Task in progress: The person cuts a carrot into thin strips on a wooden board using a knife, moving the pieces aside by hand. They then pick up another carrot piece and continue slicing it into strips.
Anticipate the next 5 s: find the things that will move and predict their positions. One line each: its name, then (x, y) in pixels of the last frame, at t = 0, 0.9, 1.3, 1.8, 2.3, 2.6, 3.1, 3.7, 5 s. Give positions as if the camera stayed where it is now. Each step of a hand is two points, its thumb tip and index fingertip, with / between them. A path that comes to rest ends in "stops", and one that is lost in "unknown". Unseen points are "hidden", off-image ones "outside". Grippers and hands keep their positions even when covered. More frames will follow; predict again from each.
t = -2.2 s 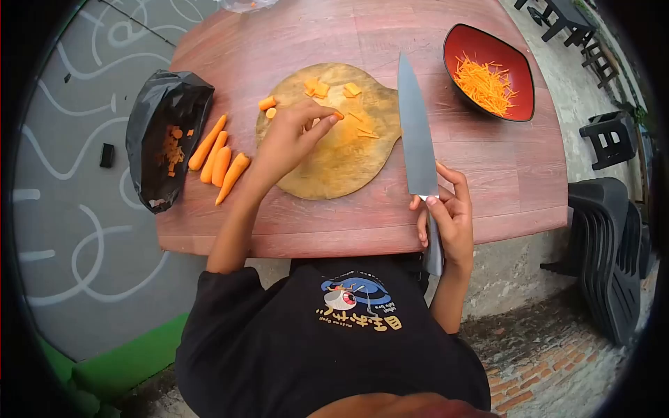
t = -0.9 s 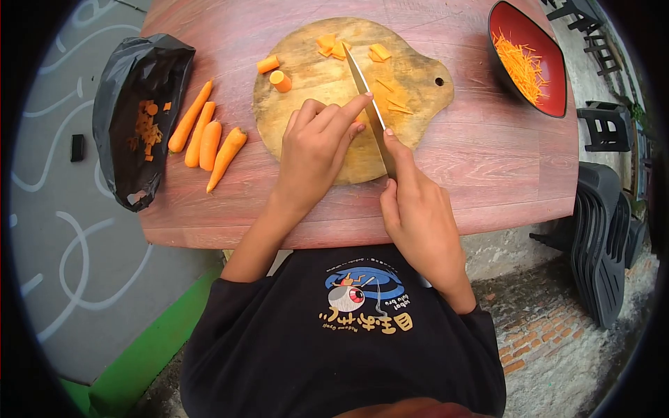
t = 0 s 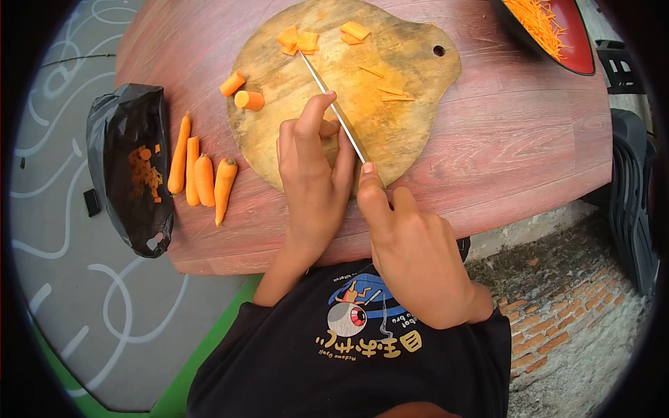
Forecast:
large steel chef's knife: (361, 153) (359, 160) (363, 166) (358, 156) (356, 157) (352, 148) (351, 153) (349, 153) (344, 150)
left hand: (345, 141)/(328, 96) (349, 149)/(322, 101) (348, 154)/(321, 102) (349, 151)/(326, 102) (341, 139)/(320, 103) (339, 132)/(315, 113) (338, 133)/(314, 112) stops
right hand: (383, 221)/(366, 171) (363, 200)/(348, 159) (363, 209)/(349, 169) (358, 197)/(340, 164) (357, 196)/(342, 149) (347, 183)/(331, 142) (350, 187)/(334, 139) (346, 188)/(331, 139) (339, 181)/(332, 149)

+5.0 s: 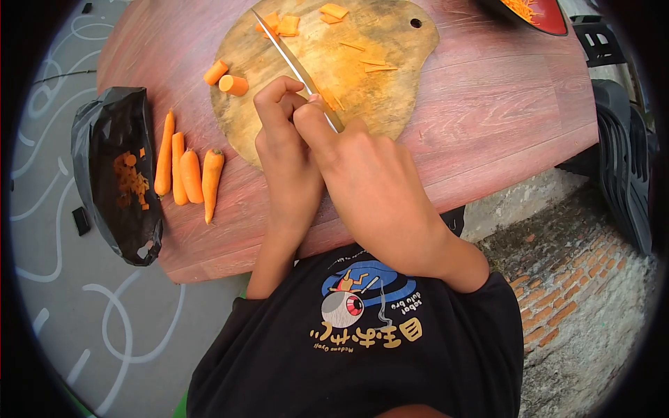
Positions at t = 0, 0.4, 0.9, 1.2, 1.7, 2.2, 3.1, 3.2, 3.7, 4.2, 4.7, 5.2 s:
large steel chef's knife: (332, 119) (329, 114) (329, 122) (329, 121) (324, 111) (327, 118) (393, 96) (398, 98) (336, 132) (333, 135) (324, 116) (325, 130)
left hand: (320, 104)/(296, 86) (318, 103)/(292, 86) (315, 103)/(292, 87) (316, 104)/(294, 83) (313, 104)/(284, 76) (311, 105)/(285, 82) (317, 108)/(284, 81) (318, 111)/(286, 83) (316, 113)/(286, 81) (315, 114)/(284, 85) (312, 115)/(280, 83) (314, 111)/(283, 79)
right hand: (330, 152)/(320, 119) (322, 148)/(313, 121) (323, 153)/(317, 123) (324, 156)/(316, 120) (319, 148)/(307, 110) (324, 159)/(310, 116) (396, 114)/(401, 63) (403, 118)/(402, 65) (355, 153)/(341, 119) (350, 154)/(335, 117) (337, 131)/(324, 94) (339, 147)/(325, 113)

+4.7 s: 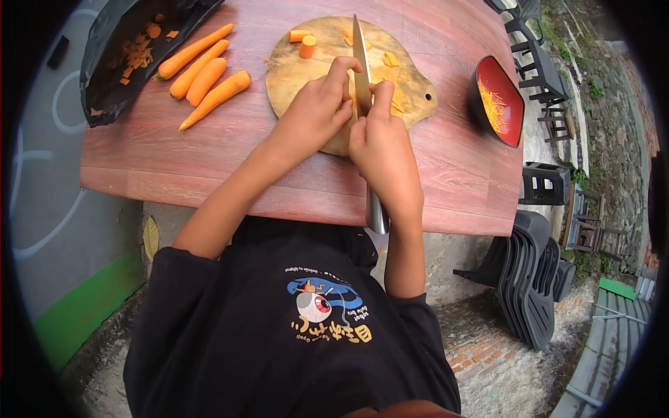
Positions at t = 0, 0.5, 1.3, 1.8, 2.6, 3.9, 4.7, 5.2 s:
large steel chef's knife: (364, 104) (360, 112) (354, 85) (406, 116) (435, 89) (401, 129) (402, 126) (395, 136)
bunch of thin carrot strips: (378, 104) (378, 104) (378, 104) (378, 104) (378, 104) (402, 107) (407, 112) (402, 108)
left hand: (349, 102)/(355, 69) (350, 101)/(356, 68) (351, 102)/(353, 71) (354, 102)/(360, 73) (388, 148)/(412, 140) (404, 115)/(397, 102) (398, 122)/(407, 109) (400, 122)/(412, 110)
right hand: (365, 118)/(373, 93) (360, 127)/(368, 102) (349, 126)/(357, 104) (401, 131)/(419, 104) (445, 130)/(446, 98) (437, 139)/(428, 123) (436, 141)/(427, 123) (430, 142)/(421, 131)

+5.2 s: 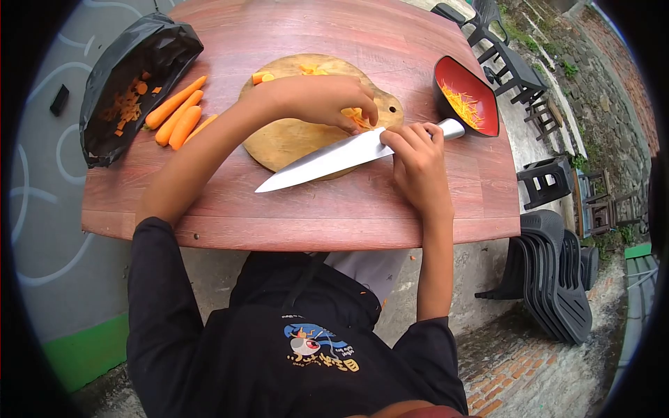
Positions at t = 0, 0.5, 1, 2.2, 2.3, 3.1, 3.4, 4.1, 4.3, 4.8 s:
large steel chef's knife: (361, 149) (367, 151) (369, 149) (364, 159) (363, 159) (361, 161) (359, 163) (356, 164) stops
left hand: (361, 134)/(373, 121) (334, 110)/(348, 104) (346, 116)/(361, 110) (339, 114)/(347, 116) (340, 125)/(348, 127) (346, 121)/(350, 116) (346, 119)/(354, 115) (342, 116)/(366, 108) (339, 116)/(365, 110) (336, 109)/(359, 105)
right hand: (397, 148)/(384, 137) (403, 151)/(391, 142) (408, 156)/(399, 146) (393, 154)/(391, 149) (393, 156)/(391, 150) (396, 160)/(391, 153) (394, 162)/(388, 155) (393, 165)/(385, 157) stops

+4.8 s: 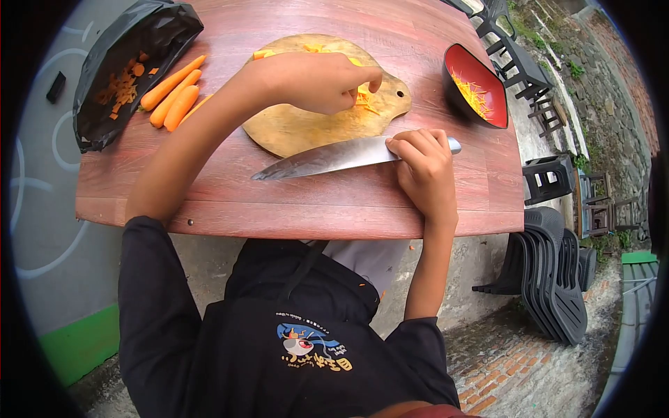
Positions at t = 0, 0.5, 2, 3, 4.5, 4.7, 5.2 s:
large steel chef's knife: (361, 152) (361, 154) (359, 161) (372, 159) (584, 353) (580, 321) (599, 300)
left hand: (342, 90)/(366, 87) (350, 100)/(373, 83) (354, 108)/(364, 101) (387, 143)/(393, 119) (359, 62)/(374, 57) (355, 58)/(368, 54) (345, 62)/(376, 55)
right hand: (400, 155)/(392, 146) (399, 158)/(391, 148) (394, 163)/(387, 154) (395, 161)/(394, 151) (549, 401)/(553, 394) (556, 349)/(562, 349) (579, 328)/(583, 330)

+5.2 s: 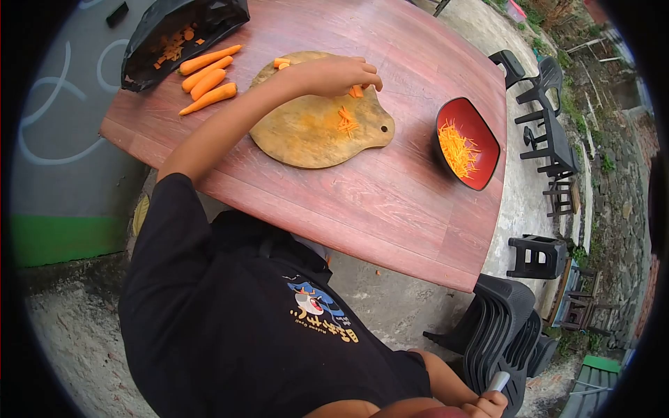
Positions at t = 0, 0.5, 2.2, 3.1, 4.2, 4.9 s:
large steel chef's knife: (495, 387) (485, 406) hidden (338, 168) (319, 138) (318, 143)

